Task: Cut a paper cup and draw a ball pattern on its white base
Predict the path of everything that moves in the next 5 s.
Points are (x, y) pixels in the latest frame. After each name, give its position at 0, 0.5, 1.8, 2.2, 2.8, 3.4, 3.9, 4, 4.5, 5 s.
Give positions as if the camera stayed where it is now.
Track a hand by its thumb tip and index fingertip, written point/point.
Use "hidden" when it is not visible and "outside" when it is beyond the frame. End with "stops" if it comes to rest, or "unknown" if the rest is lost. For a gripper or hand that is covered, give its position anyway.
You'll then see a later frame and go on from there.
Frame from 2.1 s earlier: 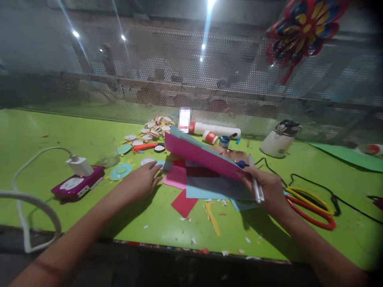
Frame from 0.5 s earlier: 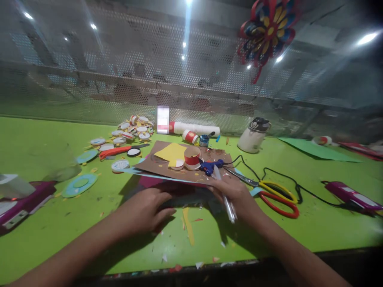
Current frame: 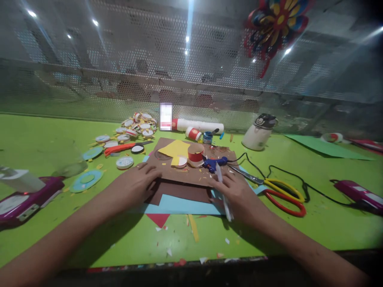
clear pen: (224, 194) (232, 172) (185, 175) (213, 193) (192, 189) (235, 176) (225, 185) (224, 185) (226, 189) (230, 188)
large brown paper sheet: (183, 167) (189, 158) (199, 158) (192, 160) (196, 163) (186, 170) (192, 172) stops
dark brown notched paper sheet: (180, 191) (180, 191) (170, 188) (172, 196) (172, 194) (175, 199) (179, 204) stops
left hand: (152, 183)/(160, 179) (159, 159)/(161, 159) (171, 147)/(170, 139) (169, 153)/(167, 148) (168, 153)/(167, 152) (158, 174)/(161, 179) (167, 194)/(170, 198) (170, 173)/(173, 177) (182, 165)/(183, 152) (186, 170)/(189, 158)
right hand: (212, 194)/(208, 186) (222, 167)/(218, 169) (180, 179)/(176, 175) (203, 190)/(198, 192) (190, 186)/(184, 188) (222, 174)/(218, 173) (214, 183)/(211, 180) (213, 184)/(211, 181) (217, 187)/(213, 187) (218, 185)/(215, 183)

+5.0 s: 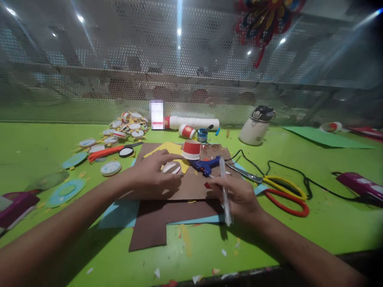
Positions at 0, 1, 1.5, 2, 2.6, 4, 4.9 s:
clear pen: (225, 192) (224, 196) (228, 196) (219, 193) (220, 185) (209, 197) (201, 210)
white round cup base: (171, 168) (182, 184) (189, 182) (189, 182) (179, 195) (176, 204) (177, 202)
small red paper hexagon: (207, 185) (206, 191) (208, 189) (204, 184) (204, 183) (189, 199) (180, 200)
dark brown notched paper sheet: (166, 213) (166, 213) (180, 214) (150, 240) stops
left hand: (177, 174)/(181, 159) (176, 194)/(185, 186) (162, 213)/(176, 212) (178, 202)/(177, 198) (181, 205)/(178, 182) (169, 206)/(178, 192) (180, 211)/(177, 197)
right hand: (212, 189)/(209, 187) (212, 194)/(208, 193) (215, 195)/(211, 192) (209, 195)/(205, 192) (207, 184)/(203, 183) (190, 196)/(189, 195) (189, 206)/(182, 203)

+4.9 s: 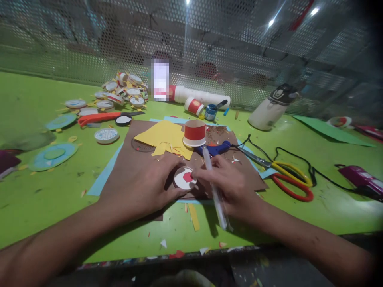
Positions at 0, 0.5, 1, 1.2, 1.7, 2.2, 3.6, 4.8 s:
clear pen: (214, 188) (209, 200) (214, 196) (213, 198) (214, 199) (209, 201) (240, 170) (226, 200)
left hand: (187, 188)/(183, 173) (185, 185)/(181, 173) (184, 186)/(178, 177) (186, 186)/(179, 181) (184, 186)/(185, 182) (185, 187)/(184, 178) (183, 187)/(182, 175) (185, 186)/(185, 161)
right hand: (201, 184)/(192, 179) (199, 197)/(185, 182) (203, 195)/(190, 181) (204, 195)/(189, 182) (202, 198)/(189, 181) (198, 204)/(186, 187) (206, 176)/(207, 176) (199, 190)/(186, 182)

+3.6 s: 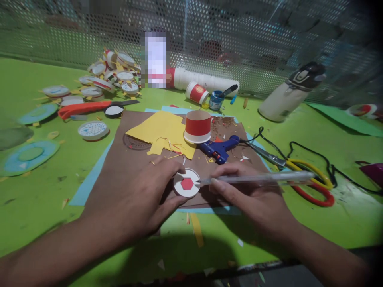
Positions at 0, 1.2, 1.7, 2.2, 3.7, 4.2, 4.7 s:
clear pen: (257, 179) (237, 213) (237, 212) hidden hidden hidden (243, 214)
left hand: (183, 193)/(183, 178) (186, 192)/(185, 162) stops
right hand: (212, 184)/(213, 183) (203, 197)/(187, 188) (202, 196)/(187, 191) unknown

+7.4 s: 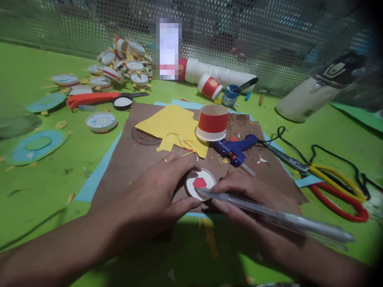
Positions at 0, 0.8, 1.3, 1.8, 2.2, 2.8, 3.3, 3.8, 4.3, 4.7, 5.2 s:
clear pen: (272, 214) (274, 214) (299, 200) (293, 190) (278, 194) (283, 192) (291, 182) (260, 170) (257, 172) (256, 173) (255, 170)
left hand: (202, 195)/(199, 179) (203, 196)/(201, 172) (197, 194)/(199, 177) (198, 194)/(197, 188) (201, 195)/(198, 189) (198, 193)/(198, 193) (185, 204)/(198, 188) (181, 209)/(197, 189) (185, 213)/(200, 193) (188, 211)/(198, 199) (187, 207)/(197, 195)
right hand: (216, 202)/(211, 198) (215, 201)/(212, 199) (233, 181)/(231, 184) (236, 179)/(234, 181) (229, 184)/(225, 185) (234, 179)/(227, 181) (239, 174)/(234, 180) (210, 175)/(212, 181) (210, 179)/(209, 185) stops

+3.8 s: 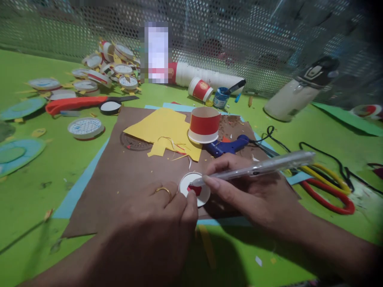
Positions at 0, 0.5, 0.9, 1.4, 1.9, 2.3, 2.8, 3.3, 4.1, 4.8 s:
clear pen: (253, 171) (250, 174) (249, 174) (248, 172) (247, 172) (247, 169) (247, 165) (247, 164) (252, 162) (249, 166)
left hand: (175, 217)/(191, 194) (179, 222)/(194, 199) (182, 219)/(193, 205) (181, 215)/(192, 201) (183, 213)/(191, 204) (181, 216)/(192, 202) (181, 214)/(189, 207) (180, 214)/(192, 200) stops
right hand: (204, 179)/(206, 186) (203, 183)/(203, 189) (204, 184)/(204, 189) (203, 183)/(205, 189) (202, 186)/(203, 191) (203, 182)/(205, 187) (204, 175)/(205, 181) (205, 175)/(206, 182) (210, 171)/(213, 178) (207, 174)/(209, 181)

